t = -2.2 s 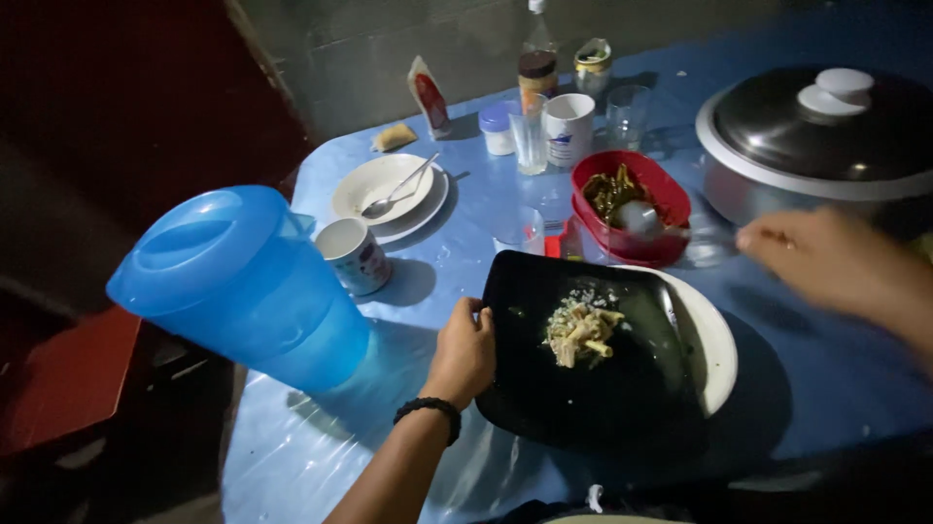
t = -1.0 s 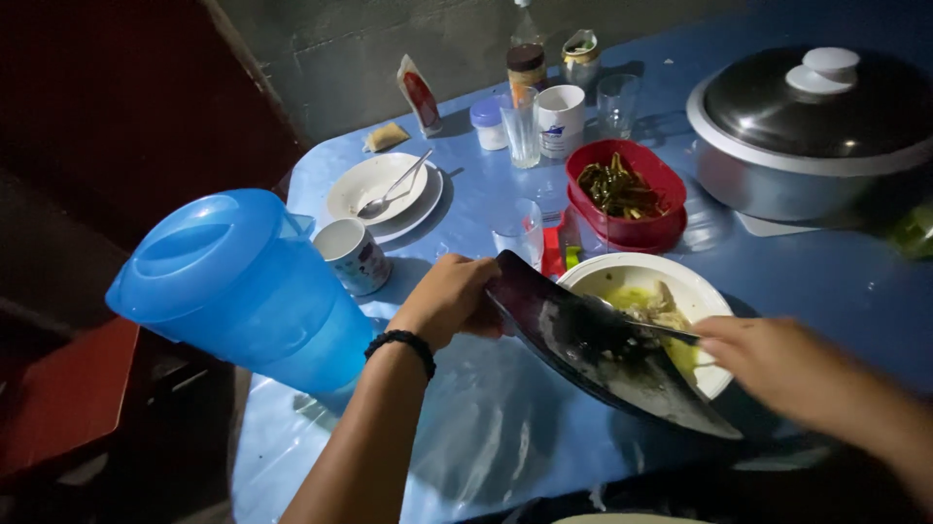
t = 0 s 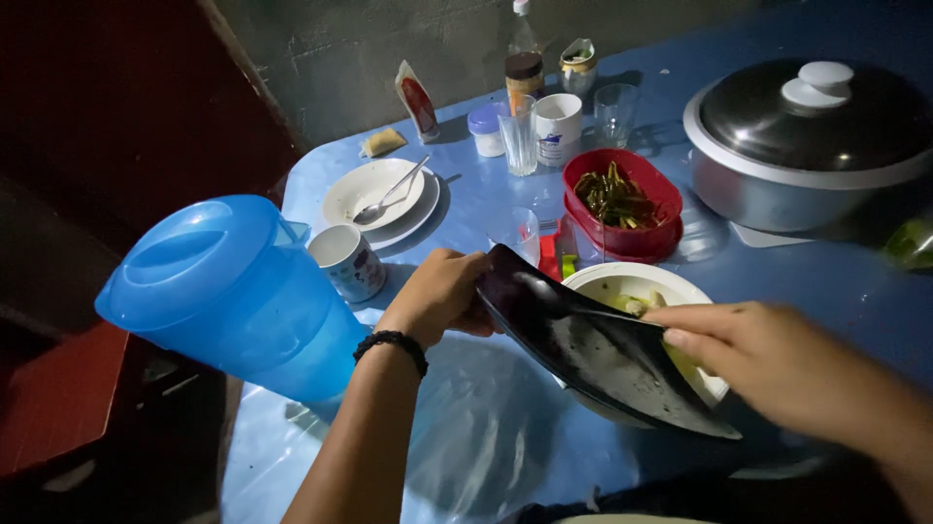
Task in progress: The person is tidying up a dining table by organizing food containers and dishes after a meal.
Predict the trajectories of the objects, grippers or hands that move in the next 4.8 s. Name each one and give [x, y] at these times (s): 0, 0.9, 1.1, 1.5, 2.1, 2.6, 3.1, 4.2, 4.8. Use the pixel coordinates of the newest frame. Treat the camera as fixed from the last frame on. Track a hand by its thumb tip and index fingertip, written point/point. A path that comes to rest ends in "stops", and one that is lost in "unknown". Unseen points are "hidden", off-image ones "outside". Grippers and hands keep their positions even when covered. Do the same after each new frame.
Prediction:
black square plate: [595, 349] [570, 344] [565, 344] [534, 304] [434, 176] [443, 193] [446, 186] [448, 206] [448, 199]
metal spoon with patterned handle: [620, 319] [686, 329] [684, 362] [678, 209] [625, 172] [436, 126] [403, 160] [399, 186] [405, 182]
plain metal spoon: [391, 192] [391, 192] [391, 192] [391, 192] [391, 192] [391, 192] [391, 192] [391, 192] [409, 172]
shallow white dish: [372, 195] [372, 195] [372, 195] [372, 195] [372, 195] [372, 195] [372, 195] [383, 177] [393, 169]
left hand: [487, 256]/[496, 297] [455, 264]/[464, 302] [453, 265]/[462, 300] [411, 233]/[430, 253] [386, 191]/[383, 185] [384, 183]/[377, 187] [381, 181]/[375, 187] [388, 204]/[381, 195] [393, 199]/[385, 190]
right hand: [675, 341]/[660, 330] [776, 355]/[756, 352] [765, 366]/[737, 361] [752, 223]/[735, 214] [658, 195]/[663, 186] [468, 121]/[478, 132] [422, 151]/[433, 157] [427, 175]/[437, 176] [437, 168]/[439, 170]

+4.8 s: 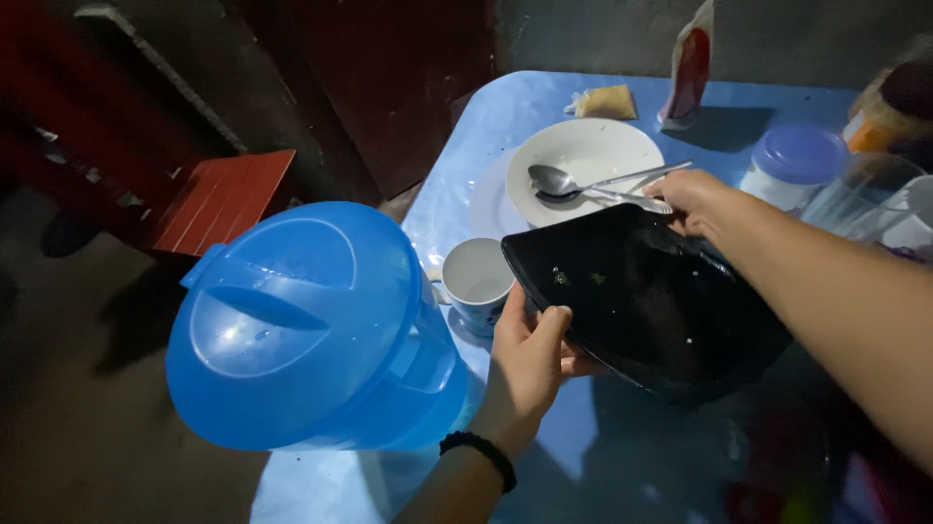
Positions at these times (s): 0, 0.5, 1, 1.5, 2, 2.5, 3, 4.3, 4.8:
black square plate: [641, 303] [671, 289] [603, 232] [505, 219] [504, 234] stops
metal spoon with patterned handle: [590, 189] [673, 107] [650, 144] [594, 211] [578, 230] [563, 220] stops
plain metal spoon: [605, 182] [701, 97] [680, 136] [621, 202] [600, 224] [596, 217] stops
shallow white dish: [586, 170] [672, 85] [644, 127] [590, 195] [572, 215] [557, 211] stops
clear drinking glass: [727, 465] [727, 465] [727, 465] [727, 465] [727, 465] [727, 465] [696, 481] [583, 418] [582, 384]
red peeler and green-handled knife: [767, 522] [767, 522] [767, 522] [767, 522] [767, 522] [767, 522] [713, 522] [566, 239] [550, 222]
left hand: [562, 310]/[560, 271] [560, 308]/[563, 268] [575, 259]/[553, 239] [537, 262]/[521, 269] [609, 308]/[607, 304] [636, 427]/[628, 372] outside/[664, 438] [602, 491]/[537, 394] [607, 444]/[553, 370]
right hand: [643, 190]/[645, 195] [743, 109]/[735, 120] [715, 151]/[703, 155] [652, 216]/[641, 225] [628, 235]/[628, 254] [887, 319]/[867, 303] [704, 509]/[721, 485] [579, 282]/[588, 245] [763, 428]/[759, 385]

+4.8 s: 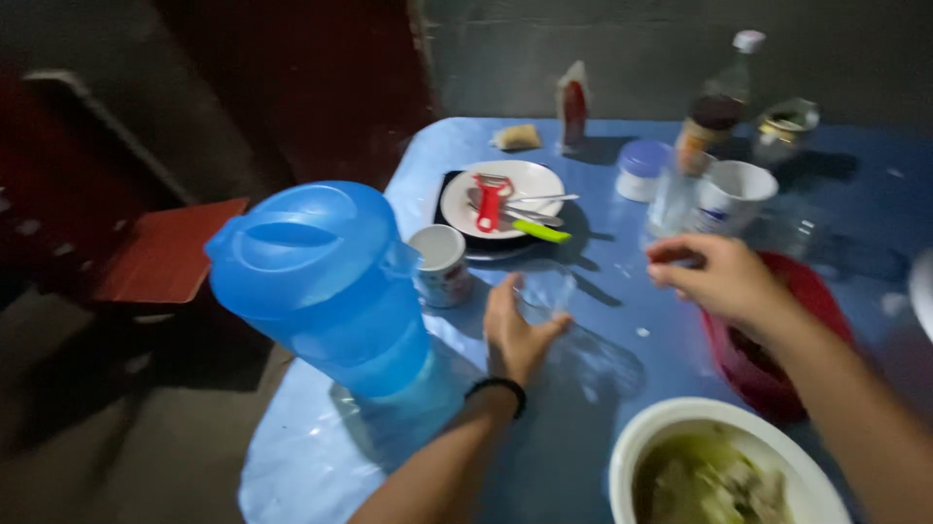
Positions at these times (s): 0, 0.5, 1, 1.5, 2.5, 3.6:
white bowl of soup: [722, 473] [722, 473] [642, 456] [594, 415] [605, 424] [579, 396]
red container of greens: [780, 342] [780, 342] [780, 342] [789, 333] [799, 350] [795, 364]
left hand: [565, 319]/[521, 275] [606, 413]/[591, 419] [587, 450]/[576, 438] [544, 439]/[528, 433] [567, 438]/[530, 422] [551, 464]/[538, 426]
right hand: [655, 275]/[650, 255] [802, 492]/[810, 453] [829, 424]/[829, 407] [817, 368]/[823, 380] [837, 383]/[833, 344] [787, 395]/[823, 345]

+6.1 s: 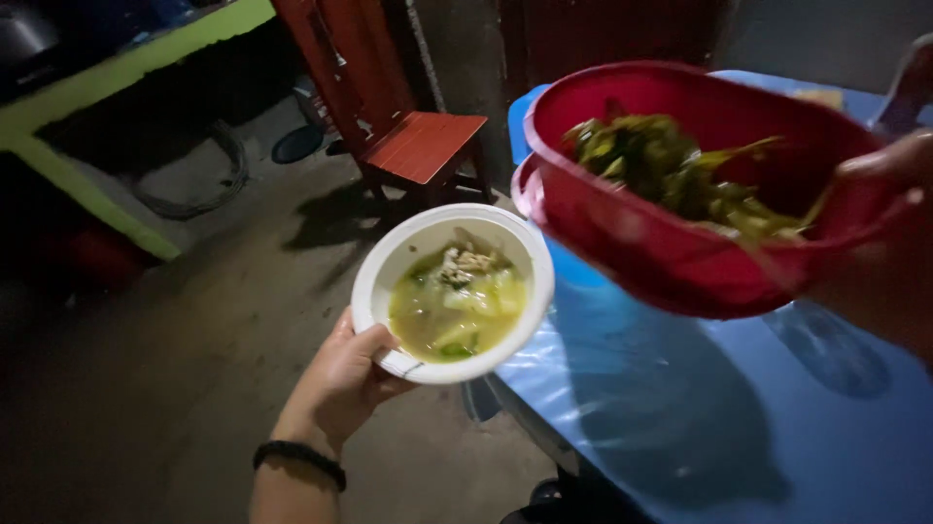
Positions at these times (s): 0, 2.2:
white bowl of soup: [453, 294] [91, 211]
left hand: [392, 335]/[392, 305] [60, 249]/[23, 255]

